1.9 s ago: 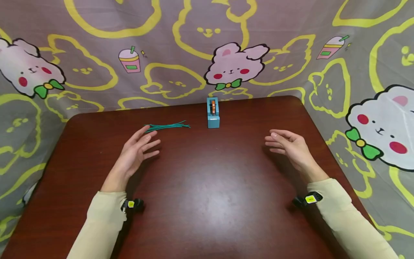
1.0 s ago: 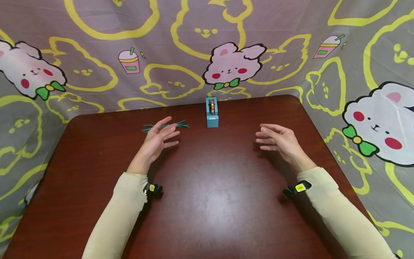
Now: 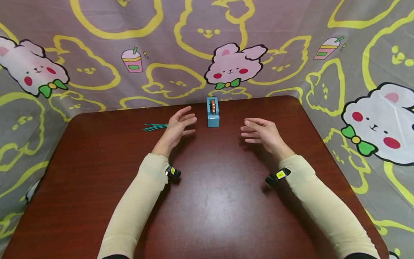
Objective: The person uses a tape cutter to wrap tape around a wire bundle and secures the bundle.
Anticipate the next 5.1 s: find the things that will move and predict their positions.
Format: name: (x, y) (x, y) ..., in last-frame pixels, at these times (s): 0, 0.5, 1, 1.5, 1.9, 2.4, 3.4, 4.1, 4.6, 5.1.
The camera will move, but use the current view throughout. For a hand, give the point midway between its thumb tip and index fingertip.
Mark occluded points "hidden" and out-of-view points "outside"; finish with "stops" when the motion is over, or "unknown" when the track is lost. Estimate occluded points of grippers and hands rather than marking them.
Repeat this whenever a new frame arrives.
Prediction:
left hand: (193, 113) (201, 109) (205, 107) (208, 108) stops
right hand: (245, 121) (238, 120) (230, 116) (222, 113) (218, 111) (216, 113) stops

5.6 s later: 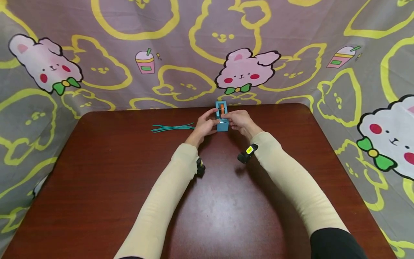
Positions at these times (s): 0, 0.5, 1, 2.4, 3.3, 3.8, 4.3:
clear tape strip: hidden (223, 118) (223, 119) (223, 121) (224, 124) stops
right hand: (223, 117) (224, 118) (224, 120) (225, 124) (225, 128) stops

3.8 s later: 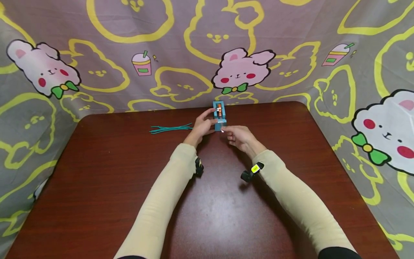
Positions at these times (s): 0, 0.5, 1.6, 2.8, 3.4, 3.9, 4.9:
right hand: (223, 129) (223, 130) (222, 134) (224, 138) (224, 140) (224, 142) (224, 145)

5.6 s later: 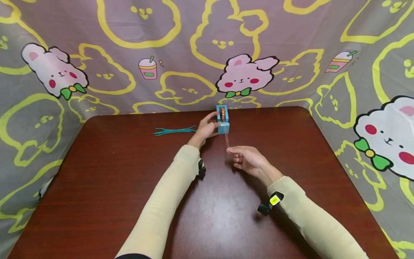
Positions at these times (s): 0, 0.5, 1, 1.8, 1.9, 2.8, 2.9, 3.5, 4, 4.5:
clear tape strip: (226, 136) (226, 138) (227, 139) (227, 142) (227, 143) (228, 145) (228, 145) (227, 147) stops
left hand: (220, 117) (220, 117) (219, 117) (219, 118) (219, 118) (219, 118) (219, 118) (215, 120) (196, 121) (173, 131)
right hand: (228, 150) (227, 152) (227, 153) (229, 158) (229, 159) (231, 163) (231, 163) (230, 165) (230, 168) (228, 169)

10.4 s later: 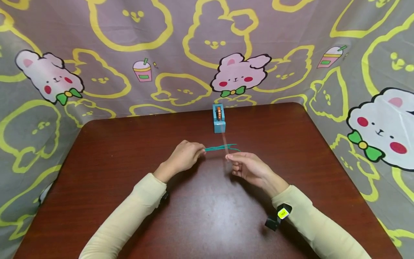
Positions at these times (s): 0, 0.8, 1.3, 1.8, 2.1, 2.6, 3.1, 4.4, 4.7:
teal wire bundle: (212, 149) (224, 153) stops
left hand: (204, 153) (216, 157) stops
right hand: (227, 157) (227, 158) (225, 159) (224, 160) (224, 160) (224, 161) (223, 160) (225, 159) (231, 150)

